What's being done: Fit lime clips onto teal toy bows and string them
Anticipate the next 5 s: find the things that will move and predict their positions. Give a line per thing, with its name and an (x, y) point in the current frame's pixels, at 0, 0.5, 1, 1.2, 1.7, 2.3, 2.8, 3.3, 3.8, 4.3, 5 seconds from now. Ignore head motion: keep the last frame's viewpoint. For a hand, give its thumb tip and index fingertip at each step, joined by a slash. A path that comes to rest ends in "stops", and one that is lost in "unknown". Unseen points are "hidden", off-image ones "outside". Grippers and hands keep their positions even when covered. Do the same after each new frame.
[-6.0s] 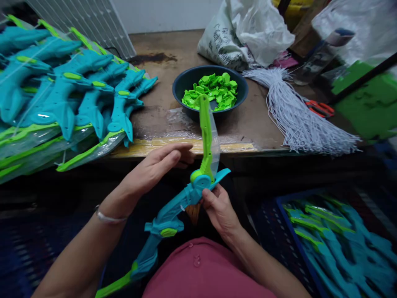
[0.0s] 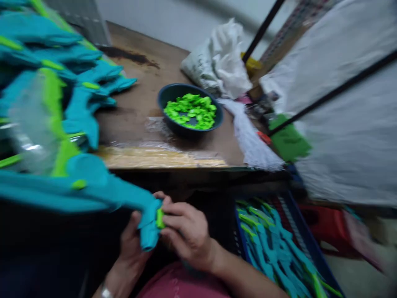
teal toy bow with lime limbs: (148, 212) (147, 212) (146, 211) (125, 229) (134, 227) (132, 225) (151, 233) (162, 238) (172, 236) (157, 250) (157, 250)
small lime plastic clip: (160, 219) (159, 216) (158, 213) (141, 228) (148, 228) (145, 226) (157, 237) (164, 244) (175, 238) (175, 239) (175, 241)
white bowstring: hidden hidden hidden hidden hidden hidden hidden hidden hidden (186, 254) (229, 234)

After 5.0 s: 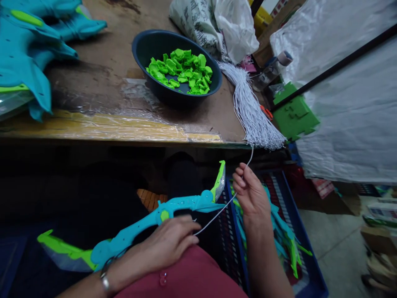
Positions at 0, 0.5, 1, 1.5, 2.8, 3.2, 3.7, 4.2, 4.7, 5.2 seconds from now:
teal toy bow with lime limbs: (160, 215) (163, 217) (163, 221) (163, 220) (178, 215) (163, 262) (158, 275) (147, 275) (135, 267) (138, 249)
small lime plastic clip: (164, 216) (165, 224) (167, 229) (167, 228) (177, 223) hidden hidden hidden hidden hidden
white bowstring: (221, 210) (215, 207) (217, 212) (214, 210) (215, 178) (39, 296) outside outside (57, 289) (102, 231)
left hand: (194, 236)/(198, 232) (166, 217)/(163, 210) (166, 221)/(159, 212) (166, 222)/(159, 212) (36, 196)/(75, 196) outside/(48, 289) outside outside (17, 270)/(79, 251) (75, 225)/(96, 218)
right hand: (244, 169)/(241, 166) (242, 174)/(239, 175) (245, 170)/(240, 172) (242, 169)/(238, 172) (219, 178)/(216, 179) (75, 263)/(47, 285) (92, 274)/(72, 293) (83, 283)/outside (80, 273)/(65, 261) (109, 234)/(94, 236)

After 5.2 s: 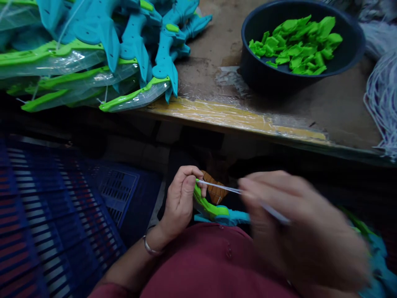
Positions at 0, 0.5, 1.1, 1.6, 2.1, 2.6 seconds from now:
teal toy bow with lime limbs: (243, 219) (265, 219) (264, 212) stops
white bowstring: (231, 190) (216, 175) (212, 182) (212, 181) (214, 181) (280, 207)
left hand: (192, 178)/(204, 179) (203, 179)/(208, 186) (210, 186)/(213, 184) (208, 176)/(210, 188) (213, 184)/(213, 187) (213, 180)/(210, 188)
right hand: (236, 194)/(225, 191) (218, 180)/(216, 181) (211, 179)/(218, 187) (222, 182)/(213, 183) (221, 178)/(216, 183) (221, 182)/(212, 186)

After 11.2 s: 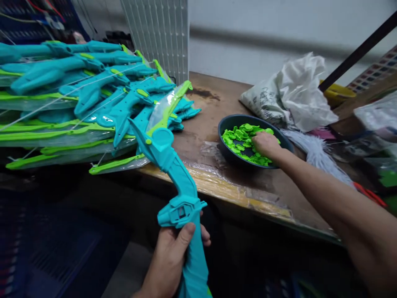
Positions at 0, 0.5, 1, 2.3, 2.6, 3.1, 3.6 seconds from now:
teal toy bow with lime limbs: (186, 210) (201, 218) (213, 230) (225, 244) (227, 245) stops
small lime plastic clip: hidden (223, 214) (224, 244) (229, 262) (231, 266) stops
left hand: (192, 220)/(201, 220) (206, 231)/(207, 224) (213, 248)/(213, 229) (219, 263)/(217, 235) (221, 264)/(223, 240) (224, 264)/(225, 240) (224, 266)/(225, 243)
right hand: (245, 135)/(247, 136) (233, 216)/(225, 212) (226, 256)/(232, 264) (240, 266)/(240, 259) (240, 267)/(245, 270) (245, 262)/(245, 268) (248, 261)/(247, 269)

